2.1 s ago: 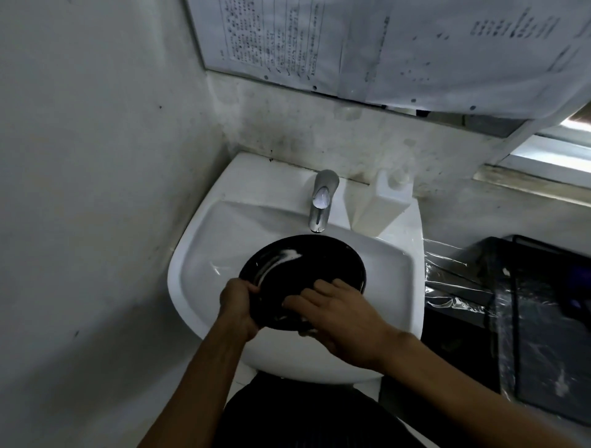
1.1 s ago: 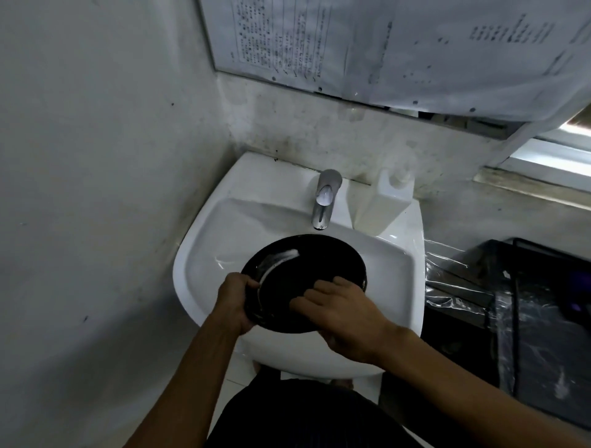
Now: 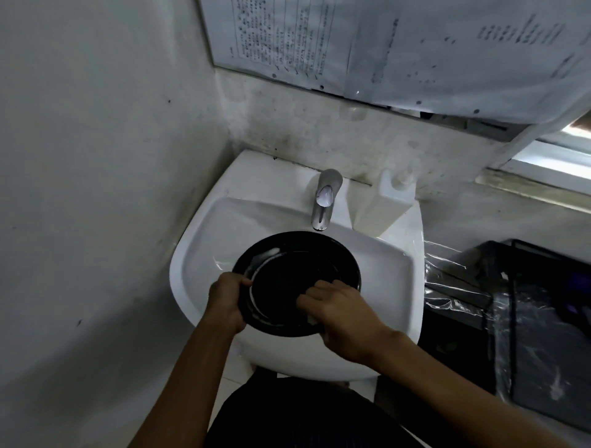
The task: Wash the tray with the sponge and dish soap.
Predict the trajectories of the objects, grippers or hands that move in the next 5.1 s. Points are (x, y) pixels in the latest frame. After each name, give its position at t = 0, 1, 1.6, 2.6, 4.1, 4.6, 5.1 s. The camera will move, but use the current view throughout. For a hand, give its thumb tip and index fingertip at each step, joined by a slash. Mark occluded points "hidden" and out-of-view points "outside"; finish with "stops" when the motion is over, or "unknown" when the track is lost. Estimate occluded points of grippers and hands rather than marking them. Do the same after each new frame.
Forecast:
round black tray: (296, 283) (304, 292) (306, 303) (307, 300) (274, 269) (279, 257) (294, 253)
pink sponge: (309, 261) (289, 260) (288, 264) (314, 248) (306, 224) (281, 221) (330, 204)
left hand: (251, 290)/(257, 280) (268, 273)/(277, 247) (269, 282)/(279, 257) (265, 274)/(277, 270) (255, 269)/(253, 245) (283, 251)/(273, 243) (266, 240)/(270, 230)
right hand: (325, 325)/(307, 314) (291, 262)/(279, 243) (290, 269)/(277, 260) (317, 250)/(312, 246) (325, 246)/(306, 223) (290, 237)/(275, 222) (338, 219)/(321, 201)

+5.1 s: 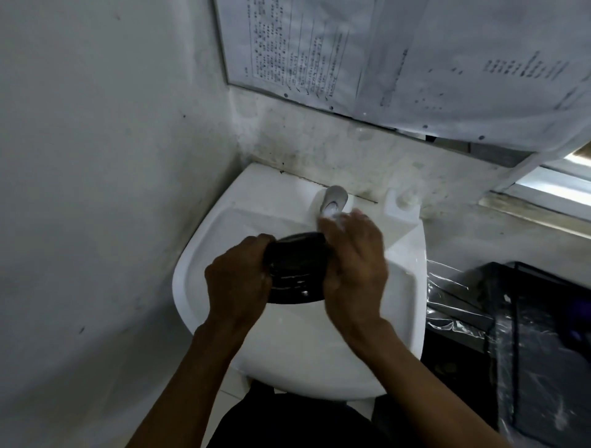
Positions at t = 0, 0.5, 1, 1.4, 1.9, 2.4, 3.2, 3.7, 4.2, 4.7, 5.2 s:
round black tray: (298, 268) (297, 268) (296, 271) (303, 261) (303, 272) (315, 253) (314, 267) (305, 281) (305, 292) (310, 265) (308, 286)
pink sponge: (336, 222) (309, 217) (311, 222) (348, 229) (322, 212) (384, 235) (374, 240) (349, 234) (319, 234) (362, 244) (325, 226)
left hand: (271, 254)/(275, 244) (290, 245)/(288, 235) (300, 249)/(291, 244) (280, 238)/(283, 220) (299, 242)/(292, 239) (276, 246)/(279, 223) (277, 249)/(281, 227) (285, 250)/(291, 243) (301, 255)/(295, 266) (284, 238)/(288, 229) (304, 250)/(305, 253)
right hand: (343, 237)/(327, 219) (309, 230)/(304, 214) (310, 235)/(300, 223) (354, 236)/(341, 216) (329, 227)/(317, 213) (370, 233)/(368, 215) (368, 245)/(364, 223) (363, 249)/(350, 226) (332, 245)/(314, 232) (368, 247)/(367, 219) (328, 242)/(316, 226)

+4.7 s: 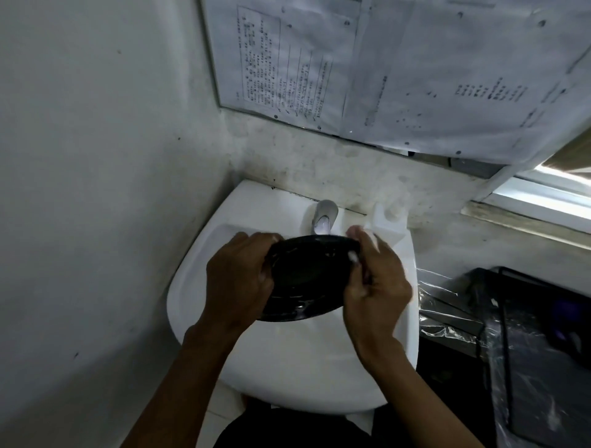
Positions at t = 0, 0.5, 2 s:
round black tray: (306, 278) (305, 299) (296, 314)
pink sponge: (355, 256) (319, 240) (373, 303)
left hand: (280, 253)/(283, 244) (300, 264)/(300, 267) (262, 307)/(260, 311)
right hand: (361, 259)/(358, 232) (322, 256)/(310, 240) (363, 303)/(363, 293)

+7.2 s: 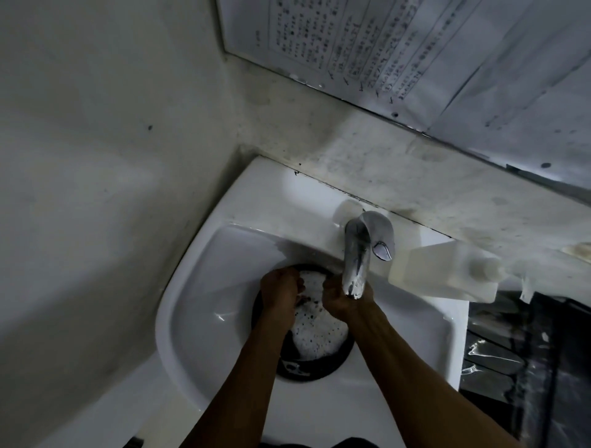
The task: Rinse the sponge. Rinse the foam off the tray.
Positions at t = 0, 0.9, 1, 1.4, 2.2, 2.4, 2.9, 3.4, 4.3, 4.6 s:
pink sponge: hidden hidden hidden (385, 336) (376, 351) (367, 346) (366, 328) (447, 373) (562, 443) (583, 439)
left hand: (295, 275)/(303, 275) (333, 279)/(335, 283) (341, 283)/(346, 287) (356, 295)/(363, 301) (339, 254)/(352, 273) (399, 247)/(394, 273) (375, 274)/(374, 296) (446, 362)/(442, 360) (574, 444)/(559, 437) (588, 427)/outside

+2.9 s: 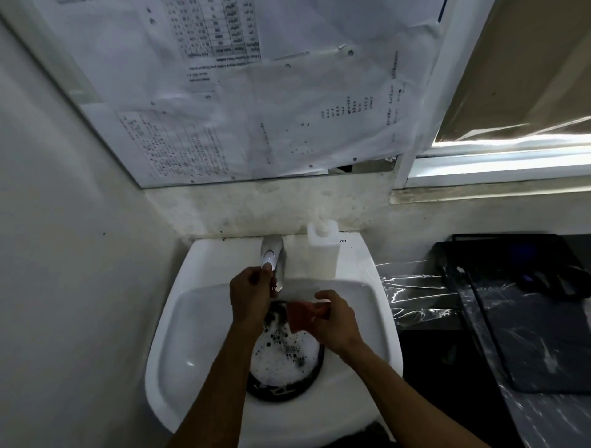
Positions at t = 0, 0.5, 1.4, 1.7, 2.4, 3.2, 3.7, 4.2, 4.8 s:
round black tray: (280, 351) (280, 351) (280, 351) (280, 351) (280, 351) (279, 349) (250, 340) (227, 309) (271, 340)
pink sponge: (305, 316) (368, 316) (518, 343) (518, 326) (519, 343) stops
left hand: (267, 263)/(276, 278) (354, 305)/(354, 306) (511, 333)/(506, 336) (497, 309)/(495, 296) (257, 338)/(261, 343) (238, 339)/(235, 335) (224, 327)/(219, 328) (198, 323)/(201, 336) (230, 324)/(217, 332)
right hand: (311, 323)/(316, 298) (382, 327)/(385, 318) (536, 360)/(537, 348) (528, 332)/(528, 318) (274, 269)/(275, 297) (300, 299)/(294, 319) (322, 341)/(322, 349) (319, 341)/(319, 348) (302, 319)/(298, 320)

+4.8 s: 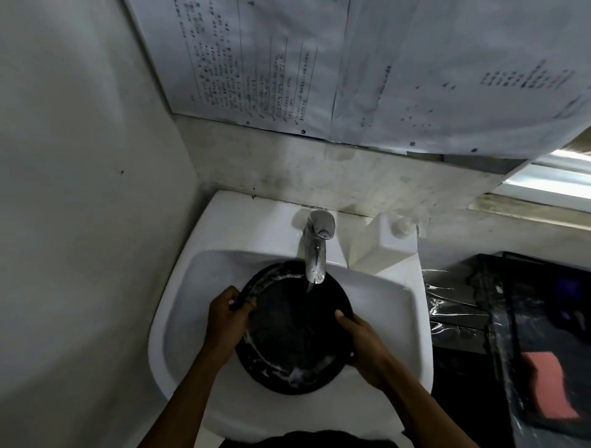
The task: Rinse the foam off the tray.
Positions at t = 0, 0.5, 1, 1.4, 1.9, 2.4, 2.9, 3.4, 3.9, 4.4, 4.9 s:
round black tray: (294, 326) (294, 341) (315, 330) (303, 310) (292, 323) (313, 324) (296, 317) (292, 319) (288, 325) (307, 332) (298, 335)
left hand: (251, 300)/(238, 310) (332, 324)/(340, 297) (303, 313)/(293, 282) (303, 346)/(310, 332) (266, 280)/(272, 277) (278, 289)/(286, 286) (263, 286)/(273, 295) (251, 298)/(259, 299) (244, 292)/(254, 298) (263, 289)/(275, 299) (257, 303)/(269, 315)
right hand: (335, 314)/(327, 311) (339, 334)/(329, 321) (353, 314)/(345, 297) (349, 310)/(342, 286) (334, 311)/(336, 295) (290, 307)/(302, 277) (324, 374)/(308, 361) (278, 374)/(288, 374) (325, 323)/(324, 301) (288, 322)/(281, 287) (312, 360)/(317, 344)

